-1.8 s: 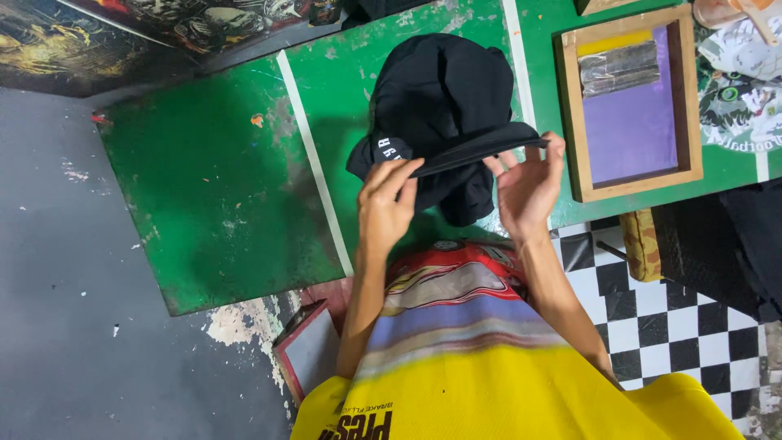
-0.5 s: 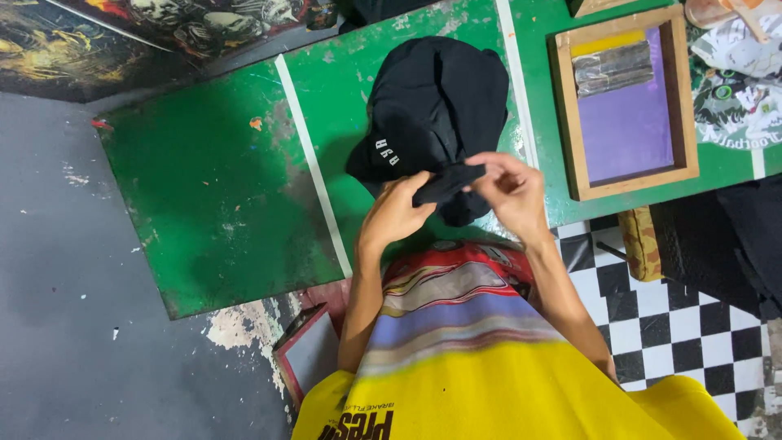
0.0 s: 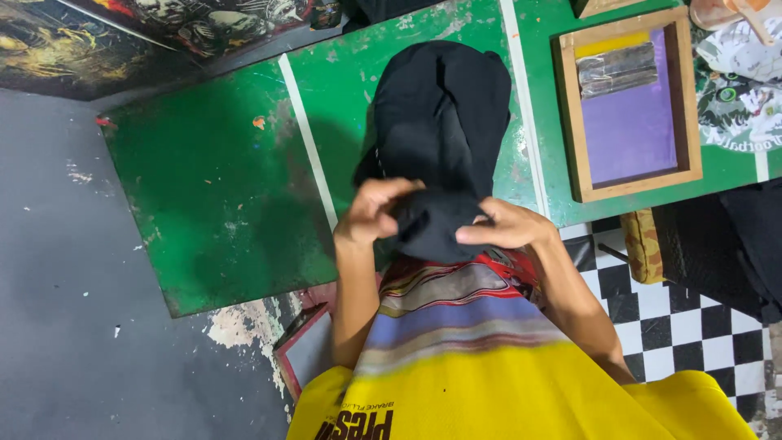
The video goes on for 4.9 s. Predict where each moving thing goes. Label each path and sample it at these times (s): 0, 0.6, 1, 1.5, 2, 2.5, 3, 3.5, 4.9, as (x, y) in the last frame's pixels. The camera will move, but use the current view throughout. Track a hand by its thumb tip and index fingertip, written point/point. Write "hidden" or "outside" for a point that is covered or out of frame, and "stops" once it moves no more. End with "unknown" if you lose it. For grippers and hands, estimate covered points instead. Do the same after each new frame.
black T-shirt with white lettering: (437, 144) (442, 145) (445, 152) (443, 142) (443, 142) (442, 145) (451, 147) (421, 129) (440, 140)
left hand: (390, 227)/(421, 191) (402, 189)/(401, 165) (409, 212)/(428, 194) (441, 192)/(432, 174) (439, 185)/(414, 154) (424, 187)/(422, 172) (400, 189)/(398, 186) (398, 170)/(392, 166) (412, 184)/(404, 163)
right hand: (467, 235)/(475, 240) (497, 144)/(483, 135) (481, 181)/(459, 184) (473, 164)/(462, 160) (478, 163)/(469, 157) (470, 162)/(473, 161) (484, 159)/(491, 152) (421, 143)/(427, 162) (467, 167)/(461, 158)

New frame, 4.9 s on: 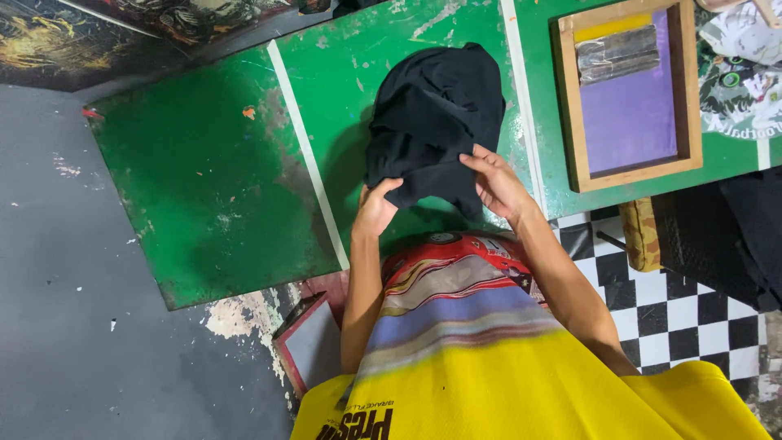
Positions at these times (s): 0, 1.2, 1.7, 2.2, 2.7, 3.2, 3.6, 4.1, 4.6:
black T-shirt with white lettering: (434, 128) (439, 118) (440, 117) (438, 116) (438, 125) (440, 111) (434, 116) stops
left hand: (405, 174)/(397, 153) (445, 168)/(414, 153) (434, 169)/(411, 155) (420, 165)/(398, 169) (404, 172)/(395, 162) (426, 179)/(416, 158) (437, 177)/(433, 163) (445, 171)/(440, 164) (443, 165)/(440, 156)
right hand: (461, 157)/(455, 147) (447, 171)/(449, 175) (437, 159)/(445, 156) (431, 159)/(448, 140) (456, 151)/(471, 143) (431, 177)/(433, 161) (447, 165)/(441, 172) (447, 165)/(447, 161) (488, 143)/(486, 142)

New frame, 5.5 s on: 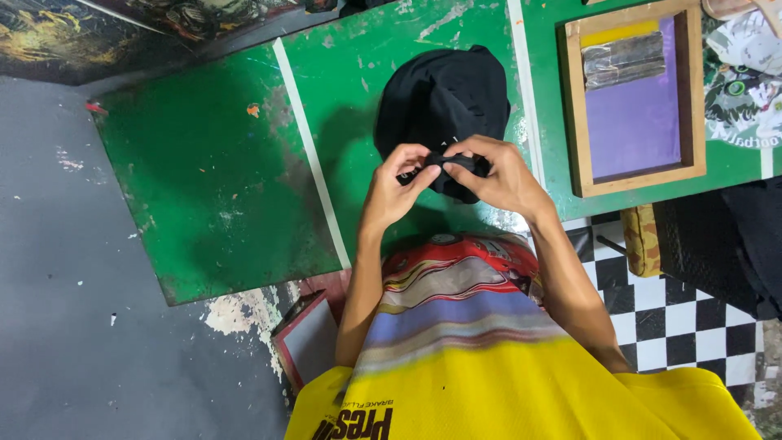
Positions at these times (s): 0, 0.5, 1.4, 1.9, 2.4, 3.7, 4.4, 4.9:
black T-shirt with white lettering: (442, 115) (442, 114) (450, 112) (443, 114) (440, 135) (451, 182) (467, 191) (468, 138)
left hand: (439, 169)/(428, 151) (451, 166)/(443, 157) (441, 174)/(440, 177) (436, 173)/(430, 175) (432, 197)/(427, 201) (430, 209)/(418, 220) (419, 215)/(418, 214) (434, 119)/(423, 91)
right hand: (448, 170)/(443, 155) (466, 149)/(469, 135) (442, 185)/(435, 163) (438, 192)/(437, 155) (451, 200)/(459, 194) (490, 199)/(489, 182) (538, 186)/(525, 186) (523, 163)/(533, 63)

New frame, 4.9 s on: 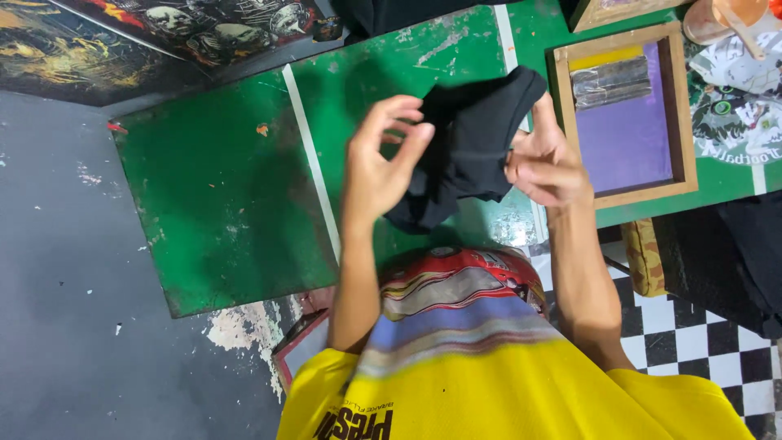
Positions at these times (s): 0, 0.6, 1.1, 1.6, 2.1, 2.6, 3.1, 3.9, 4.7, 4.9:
black T-shirt with white lettering: (464, 147) (481, 138) (478, 139) (465, 140) (450, 150) (449, 143) (457, 140) (459, 148) (457, 149) (450, 163)
left hand: (429, 127)/(418, 102) (501, 161)/(468, 95) (423, 152)/(418, 153) (460, 193)/(425, 199) (398, 162)/(441, 169) (396, 156)/(386, 169) (439, 173)/(433, 192) (407, 186)/(401, 160) (391, 186)/(396, 180) (374, 182)/(379, 186)
right hand: (517, 169)/(523, 76) (492, 200)/(511, 89) (528, 136)/(527, 111) (514, 91)/(512, 73) (487, 157)/(455, 195) (534, 149)/(466, 142) (423, 165)/(439, 165) (498, 160)/(507, 164) (459, 213)/(465, 217) (488, 156)/(437, 181)

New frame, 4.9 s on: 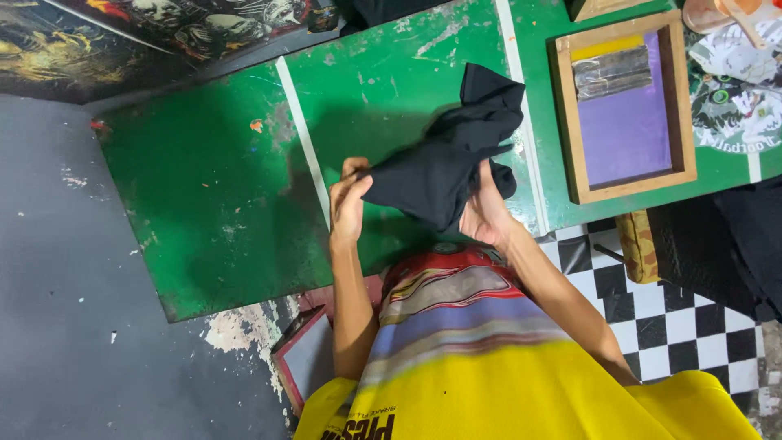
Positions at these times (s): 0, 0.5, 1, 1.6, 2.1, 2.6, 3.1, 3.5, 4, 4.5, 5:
black T-shirt with white lettering: (446, 159) (460, 151) (451, 159) (450, 156) (475, 163) (475, 167) (490, 124) (482, 132) (487, 151) (500, 211) (454, 237)
left hand: (368, 179)/(373, 184) (418, 192)/(420, 202) (370, 193)/(384, 195) (403, 190)/(399, 158) (440, 215)/(442, 207) (431, 219)/(428, 218) (411, 165)/(408, 148) (416, 163)/(398, 142) (432, 169)/(421, 165) (465, 212)/(462, 195) (436, 281)/(427, 256)
right hand: (484, 152)/(432, 178) (404, 186)/(429, 166) (466, 157)/(475, 160) (463, 174)/(453, 181) (450, 219)/(454, 218) (461, 210)/(466, 215) (556, 110)/(577, 103) (458, 125)/(463, 100) (438, 175)/(445, 146) (465, 226)/(480, 197) (473, 258)/(484, 253)

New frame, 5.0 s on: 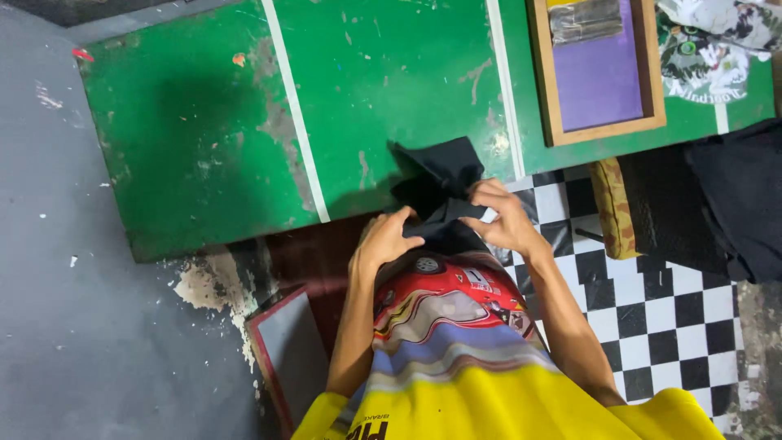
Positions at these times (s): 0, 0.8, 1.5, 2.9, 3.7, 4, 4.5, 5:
black T-shirt with white lettering: (442, 198) (458, 183) (435, 185) (419, 129) (400, 123) (405, 124) (391, 117) (388, 116)
left hand: (422, 243)/(415, 218) (335, 197)/(335, 186) (327, 216)/(312, 212) (353, 70)/(334, 50) (336, 206)/(329, 209) (327, 180)/(316, 180) (275, 68)/(253, 55) (262, 69)/(241, 55)
right hand: (460, 219)/(472, 214) (551, 177)/(565, 158) (527, 170)/(537, 132) (462, 45)/(486, 11) (305, 36)/(313, 35) (298, 39)/(304, 32) (340, 46)/(332, 19) (339, 46)/(339, 19)

